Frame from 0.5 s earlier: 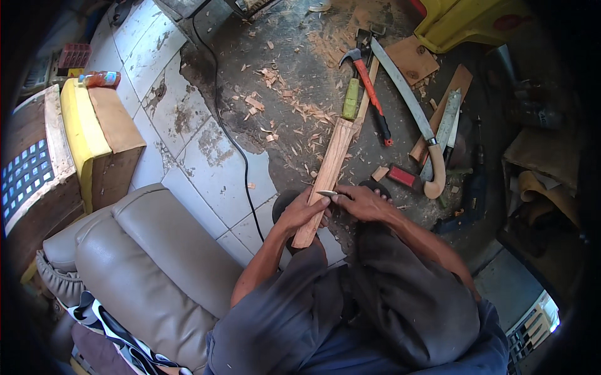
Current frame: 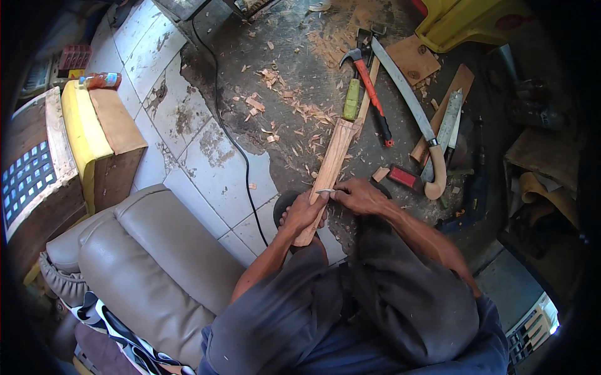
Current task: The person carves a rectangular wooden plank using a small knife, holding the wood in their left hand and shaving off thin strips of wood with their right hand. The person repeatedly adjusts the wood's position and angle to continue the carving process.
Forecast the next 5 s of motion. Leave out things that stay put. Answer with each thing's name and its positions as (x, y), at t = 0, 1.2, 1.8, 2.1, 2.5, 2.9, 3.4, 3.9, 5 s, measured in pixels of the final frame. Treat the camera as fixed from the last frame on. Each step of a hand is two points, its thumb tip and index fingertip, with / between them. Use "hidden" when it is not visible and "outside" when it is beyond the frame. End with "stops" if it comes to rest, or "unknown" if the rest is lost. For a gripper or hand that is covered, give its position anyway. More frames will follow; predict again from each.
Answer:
long wooden plank: (326, 179) (328, 176) (327, 175) (327, 175) (327, 174) (326, 178) (319, 167) (262, 132) (280, 138)
small carving knife: (332, 191) (335, 177) (336, 173) (336, 171) (348, 154) (358, 152) (338, 138) (365, 117) (289, 152)
left hand: (328, 192)/(327, 197) (331, 181)/(326, 198) (330, 179)/(326, 196) (332, 177)/(326, 201) (330, 174)/(328, 189) (324, 151)/(319, 151) (281, 121)/(311, 118) (195, 120)/(239, 79) (210, 124)/(246, 101)
right hand: (334, 195)/(333, 193) (339, 181)/(338, 180) (339, 177)/(340, 181) (340, 174)/(341, 177) (345, 163)/(348, 162) (344, 160)/(352, 156) (327, 153)/(329, 132) (349, 130)/(350, 108) (293, 161)/(295, 150)

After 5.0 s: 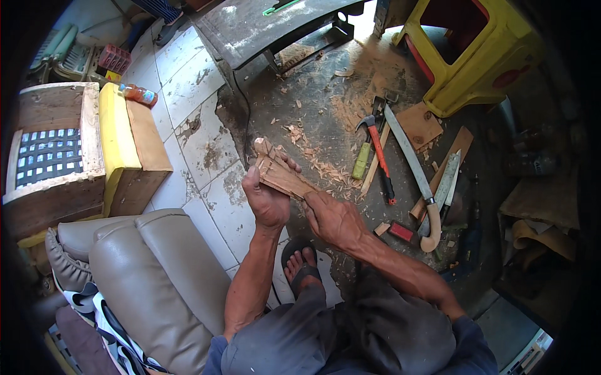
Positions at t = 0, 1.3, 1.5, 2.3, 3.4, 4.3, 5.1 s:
long wooden plank: (302, 189) (290, 187) (287, 186) (287, 188) (289, 183) (340, 229) (346, 231)
small carving knife: (306, 202) hidden hidden hidden (342, 209) (312, 168) (348, 195)
left hand: (247, 168)/(278, 154) (232, 164)/(259, 154) (230, 164)/(257, 154) (225, 164)/(250, 155) (228, 152)/(254, 147) (287, 160)/(319, 151) (308, 184)/(338, 183)
right hand: (309, 211)/(311, 201) (324, 219)/(327, 211) (326, 220)/(328, 212) (335, 224)/(337, 215) (345, 217)/(348, 211) (327, 174)/(318, 165) (363, 202)/(357, 196)

